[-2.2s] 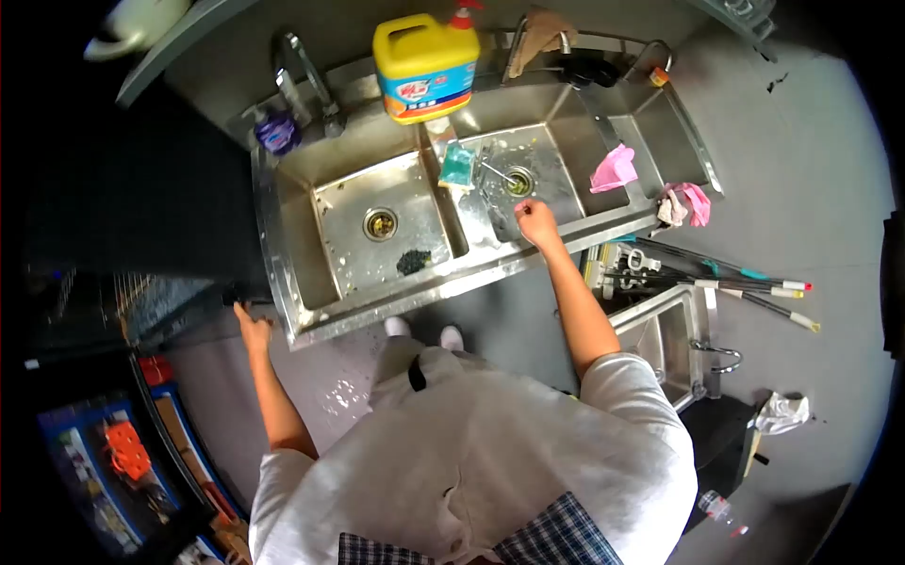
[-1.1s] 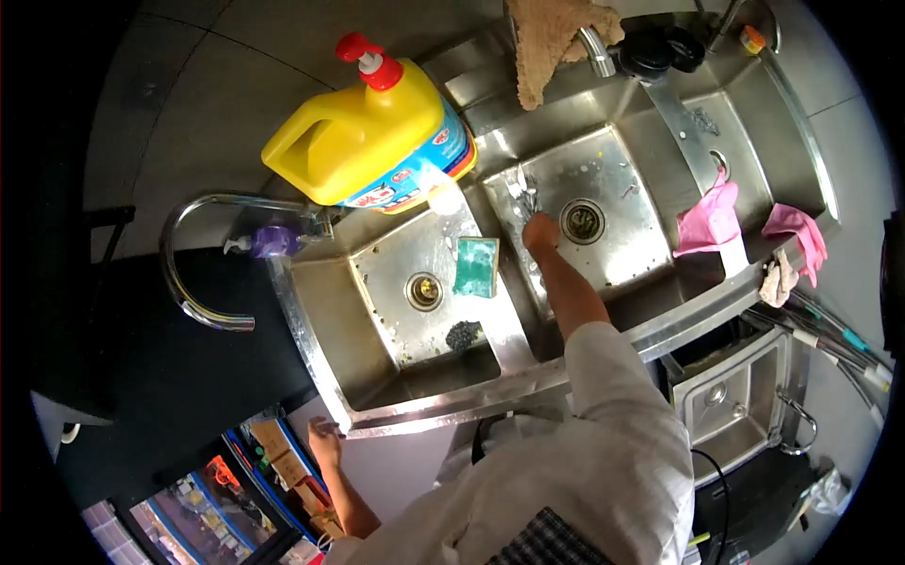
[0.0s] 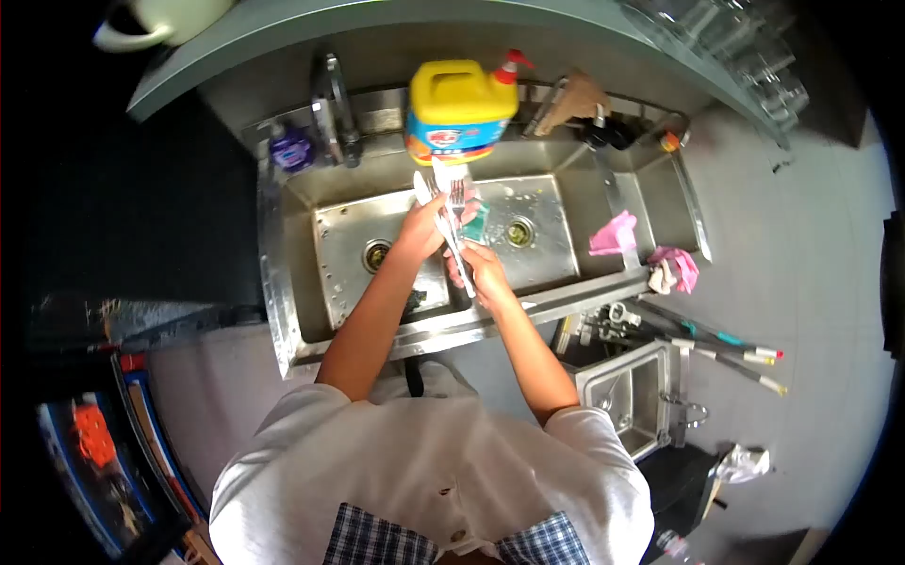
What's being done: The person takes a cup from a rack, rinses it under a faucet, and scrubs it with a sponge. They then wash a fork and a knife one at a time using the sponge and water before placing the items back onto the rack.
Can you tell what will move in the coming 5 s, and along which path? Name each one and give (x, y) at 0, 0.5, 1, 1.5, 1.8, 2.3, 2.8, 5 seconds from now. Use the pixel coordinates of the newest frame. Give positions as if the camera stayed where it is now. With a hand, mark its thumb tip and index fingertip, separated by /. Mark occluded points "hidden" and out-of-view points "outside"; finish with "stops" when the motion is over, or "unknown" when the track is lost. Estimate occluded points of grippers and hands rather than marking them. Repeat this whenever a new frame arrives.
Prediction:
green and yellow sponge: (477, 222) (477, 222) (477, 222) (477, 222) (477, 222) (460, 199) (369, 177) (402, 284)
metal fork: (452, 219) (405, 231) (471, 212) (373, 246) (375, 245) (372, 235) (360, 233) (365, 247)
metal table knife: (441, 223) (375, 268) hidden hidden hidden (381, 250) (373, 253) hidden
metal fork: (447, 212) (360, 271) (346, 302) (337, 278) stops
left hand: (443, 189)/(460, 187) (348, 239)/(356, 242) (342, 275)/(343, 279) (338, 230)/(348, 236) (367, 216)/(372, 217) (372, 213)/(367, 213) (354, 206)/(355, 204) (354, 246)/(360, 246)
right hand: (462, 248)/(452, 254) (408, 244)/(400, 254) (478, 227)/(477, 236) (372, 246)/(367, 256) (375, 251)/(377, 259) (466, 194)/(468, 180) (358, 152)/(353, 148) (374, 259)/(373, 263)

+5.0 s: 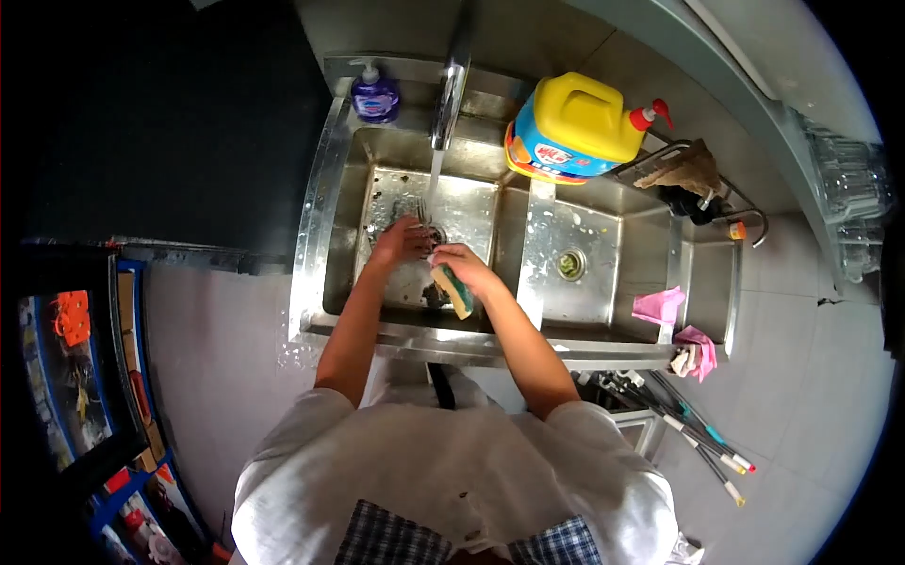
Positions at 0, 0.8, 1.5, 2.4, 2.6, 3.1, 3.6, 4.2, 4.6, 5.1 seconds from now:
green and yellow sponge: (452, 290) (430, 212) (488, 169) (565, 191) (551, 224) (544, 228) (566, 239) (559, 264) (545, 267) (507, 271)
metal fork: (423, 233) (422, 241) (439, 253) (502, 260) (498, 252) (499, 271) (524, 233) (520, 241) (518, 224) (487, 218)
left hand: (412, 228)/(417, 229) (426, 214)/(439, 217) (439, 251)/(442, 260) (499, 263)/(506, 266) (501, 252)/(509, 259) (511, 253)/(515, 260) (523, 220)/(531, 228) (516, 214)/(515, 217) (514, 220)/(516, 220) (482, 184)/(479, 188)
right hand: (434, 257)/(431, 260) (443, 194)/(439, 200) (497, 163)/(493, 170) (553, 191)/(553, 186) (544, 214)/(540, 209) (527, 213)/(528, 209) (558, 225)/(551, 219) (526, 263)/(530, 237) (539, 236)/(515, 229) (497, 249)/(491, 243)

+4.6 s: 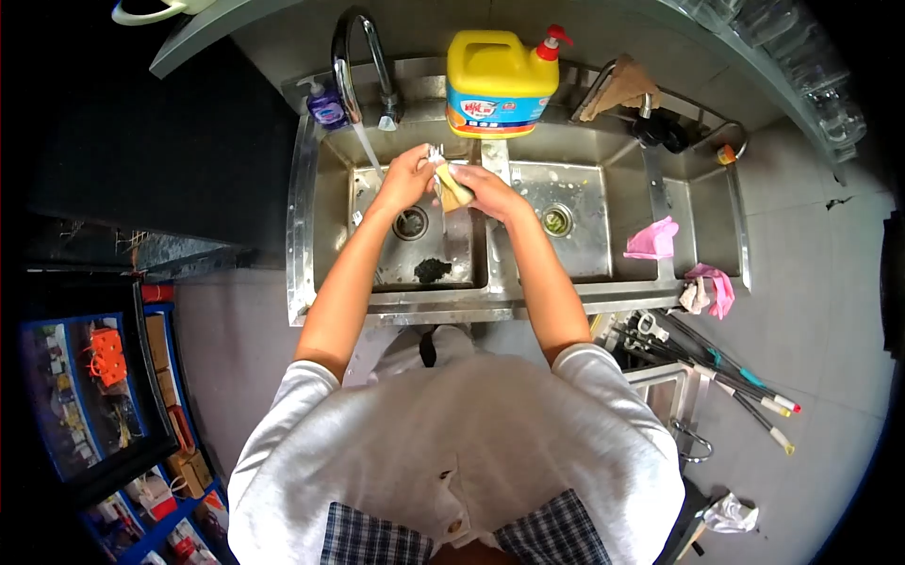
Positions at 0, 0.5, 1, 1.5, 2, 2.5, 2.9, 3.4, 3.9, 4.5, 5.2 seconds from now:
green and yellow sponge: (451, 188) (439, 207) (501, 203) (486, 220) (500, 209) (517, 221) stops
metal fork: (441, 168) (423, 174) (435, 169) (408, 152) (391, 195) (370, 171) (354, 174) (380, 188) (413, 161) (413, 181) (437, 191)
left hand: (436, 165)/(439, 165) (410, 146)/(409, 151) (411, 137)/(411, 147) (367, 133)/(374, 134) (368, 165)/(383, 163) (359, 159)/(362, 157) (335, 173)/(342, 175) (369, 205)/(373, 207) (374, 170)/(379, 168) (371, 169)/(376, 174) (384, 116)/(377, 113)
right hand: (455, 170)/(438, 172) (433, 196)/(429, 194) (498, 194)/(493, 187) (480, 207)/(481, 201) (487, 196)/(496, 186) (397, 176)/(394, 177) (388, 151)/(379, 156) (372, 145)/(369, 162) (420, 152)/(414, 160) (440, 183)/(436, 188) (441, 201)/(443, 203)

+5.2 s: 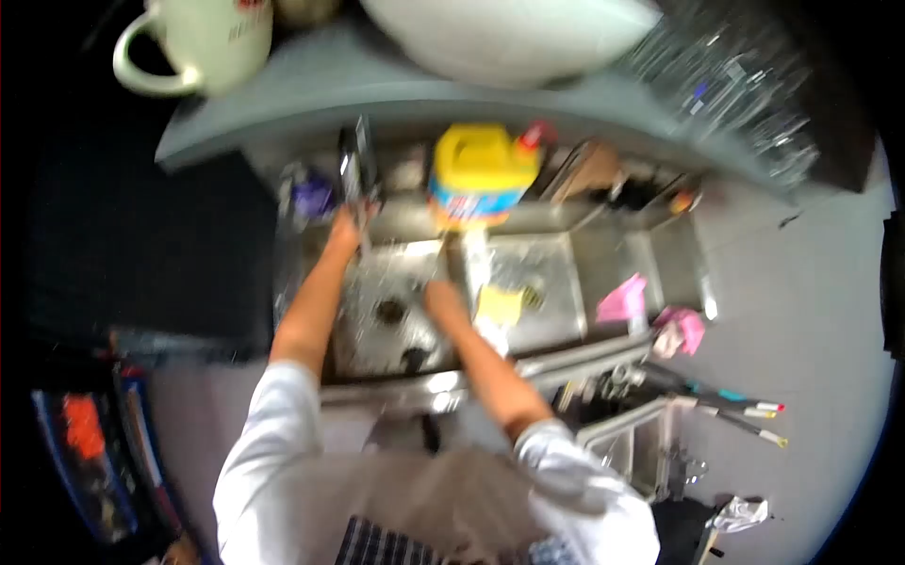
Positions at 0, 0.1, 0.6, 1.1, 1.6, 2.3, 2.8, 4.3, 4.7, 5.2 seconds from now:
green and yellow sponge: (499, 304) (499, 304) (499, 304) (499, 304) (499, 304) (499, 304) (499, 304) (445, 295) (406, 271) (428, 226)
metal fork: (428, 282) (444, 260) (437, 265) (417, 280) (242, 416) hidden hidden hidden hidden hidden
metal table knife: hidden (354, 306) (354, 306) (354, 306) (354, 306) (354, 306) (354, 306) (407, 286) (406, 278) (403, 289)
left hand: (373, 208)/(364, 203) (375, 204)/(367, 201) (339, 245)/(337, 243) (331, 308)/(333, 301) (317, 344)/(320, 334) (298, 361)/(300, 353) (302, 370)/(307, 366) (397, 313)/(404, 317) (396, 300)/(401, 312) (396, 313)/(402, 324)
right hand: (433, 292)/(435, 293) (447, 278)/(447, 282) (420, 294)/(420, 296) (404, 307)/(404, 300) (217, 459)/(289, 408) unknown

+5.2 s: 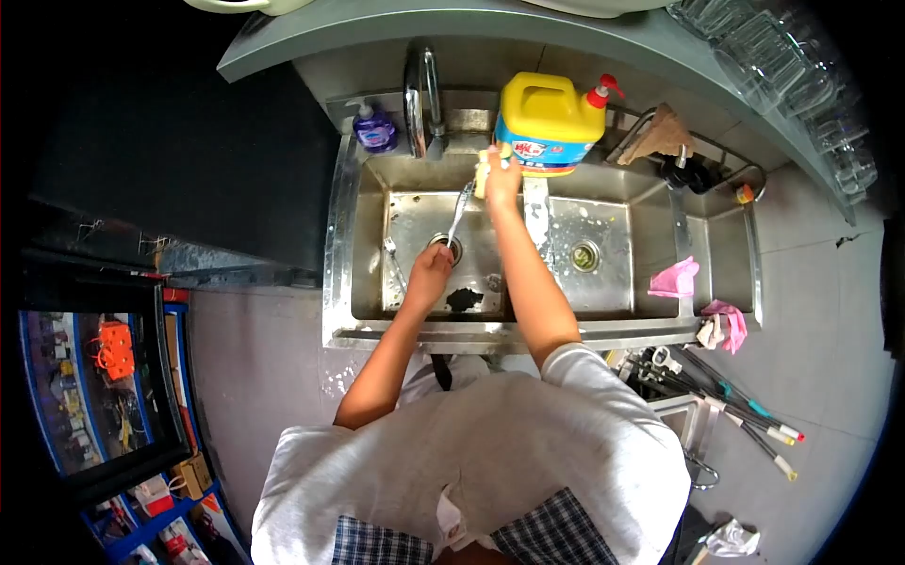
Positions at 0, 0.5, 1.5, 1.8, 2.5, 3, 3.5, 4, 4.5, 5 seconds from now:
green and yellow sponge: (488, 169) (438, 208) (458, 183) (480, 176) (478, 237) (483, 238) (432, 231) (456, 203) (421, 216) (482, 167)
metal table knife: (455, 225) (438, 210) (450, 231) (447, 229) (426, 228) (422, 225) (430, 237) (427, 246) (429, 224) (442, 247)
left hand: (446, 249)/(451, 261) (434, 236)/(441, 249) (449, 250)/(451, 265) (446, 253)/(456, 264) (424, 221)/(431, 224) (403, 237)/(405, 238) (424, 262)/(425, 261) (419, 267)/(421, 266) (424, 252)/(426, 253) (430, 279)/(429, 282)
right hand: (492, 149)/(493, 153) (443, 200)/(438, 202) (462, 174)/(459, 175) (488, 163)/(481, 164) (478, 240)/(473, 229) (483, 238)/(490, 225) (432, 221)/(430, 224) (460, 198)/(469, 196) (441, 206)/(422, 212) (489, 160)/(486, 160)

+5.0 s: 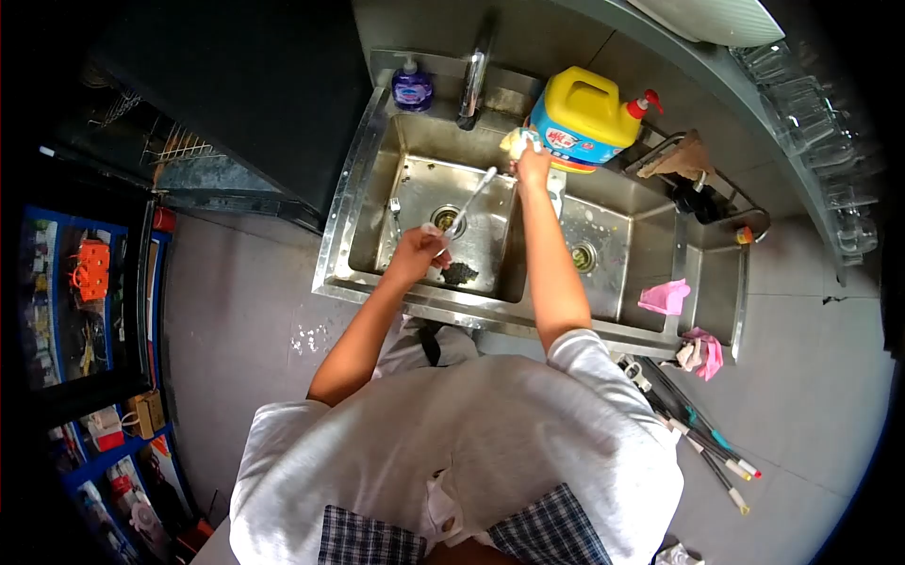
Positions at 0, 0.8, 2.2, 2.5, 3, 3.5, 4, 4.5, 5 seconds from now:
green and yellow sponge: (519, 143) hidden (546, 230) (546, 230) (546, 230) (546, 230) (546, 230) (546, 230) hidden
metal table knife: (465, 209) (450, 171) (448, 175) (449, 182) (469, 154) (514, 157) (468, 170) (428, 168) (422, 176)
left hand: (447, 238)/(445, 241) (444, 195)/(444, 195) (441, 192)/(442, 197) (444, 190)/(443, 208) (468, 156)/(470, 165) (442, 169)/(444, 177) (433, 159)/(434, 164) (386, 159)/(397, 166) (376, 168)/(388, 174)
right hand: (525, 139)/(520, 139) (500, 133)/(505, 122) (464, 143)/(454, 151) (450, 151)/(445, 159) (474, 143)/(466, 146) (538, 152)/(528, 153) (499, 178)/(494, 177) (455, 170)/(455, 170) (477, 104)/(481, 110)

